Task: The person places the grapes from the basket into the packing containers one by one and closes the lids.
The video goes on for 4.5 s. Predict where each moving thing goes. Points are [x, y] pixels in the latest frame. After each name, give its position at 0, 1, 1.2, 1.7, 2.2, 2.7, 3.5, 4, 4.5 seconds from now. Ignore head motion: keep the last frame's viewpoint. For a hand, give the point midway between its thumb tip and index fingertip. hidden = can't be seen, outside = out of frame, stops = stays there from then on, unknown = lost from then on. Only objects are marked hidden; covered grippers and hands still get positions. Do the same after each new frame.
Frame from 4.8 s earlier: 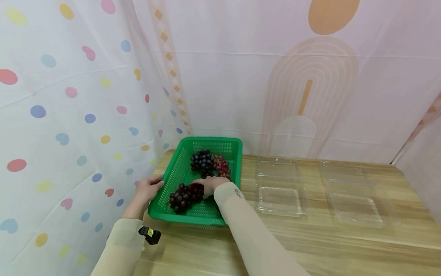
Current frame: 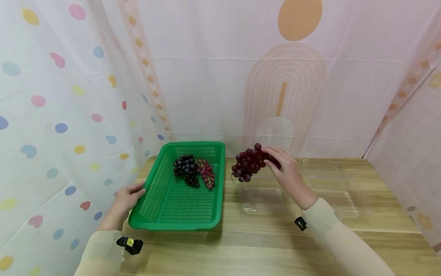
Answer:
dark red grape bunch: hidden [261, 179] [261, 182] [262, 185] [261, 187] stops

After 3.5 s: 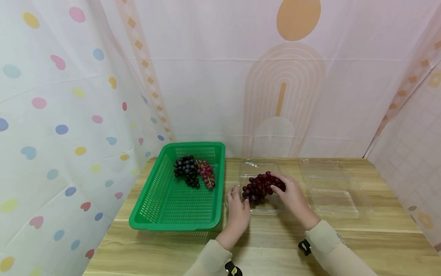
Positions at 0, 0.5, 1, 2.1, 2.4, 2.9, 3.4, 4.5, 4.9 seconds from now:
right hand: [260, 179] [259, 178] [259, 181] [260, 188] [253, 186] [253, 189] [263, 173] [272, 170] [271, 168]

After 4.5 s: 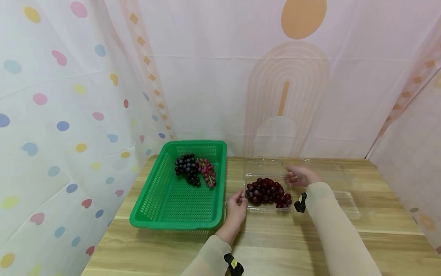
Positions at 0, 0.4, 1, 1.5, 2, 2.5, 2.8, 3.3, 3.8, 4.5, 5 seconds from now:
right hand: [273, 170] [272, 168] [276, 156] [278, 149] [281, 153] [284, 166] [284, 174] [284, 187] [284, 194] [280, 207] [280, 208]

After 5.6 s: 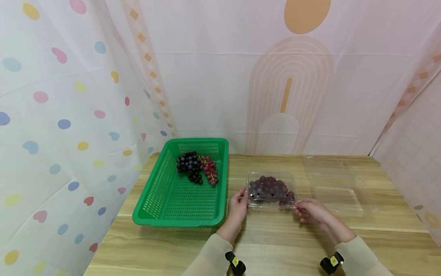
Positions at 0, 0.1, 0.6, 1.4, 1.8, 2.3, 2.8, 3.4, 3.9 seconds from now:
left hand: [236, 190] [236, 190] [236, 190] [236, 190] [236, 190] [236, 191] [242, 202] [241, 200] [242, 198]
right hand: [282, 205] [282, 205] [283, 206] [287, 184] [284, 182] stops

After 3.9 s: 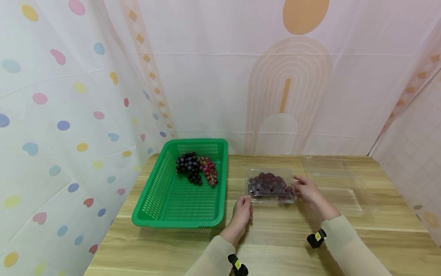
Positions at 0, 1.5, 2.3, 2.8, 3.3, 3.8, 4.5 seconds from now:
left hand: [241, 199] [241, 193] [253, 191] [199, 170] [152, 172] [136, 184] [137, 186]
right hand: [283, 180] [282, 177] [283, 176] [281, 168] [269, 158] [244, 155] [202, 151]

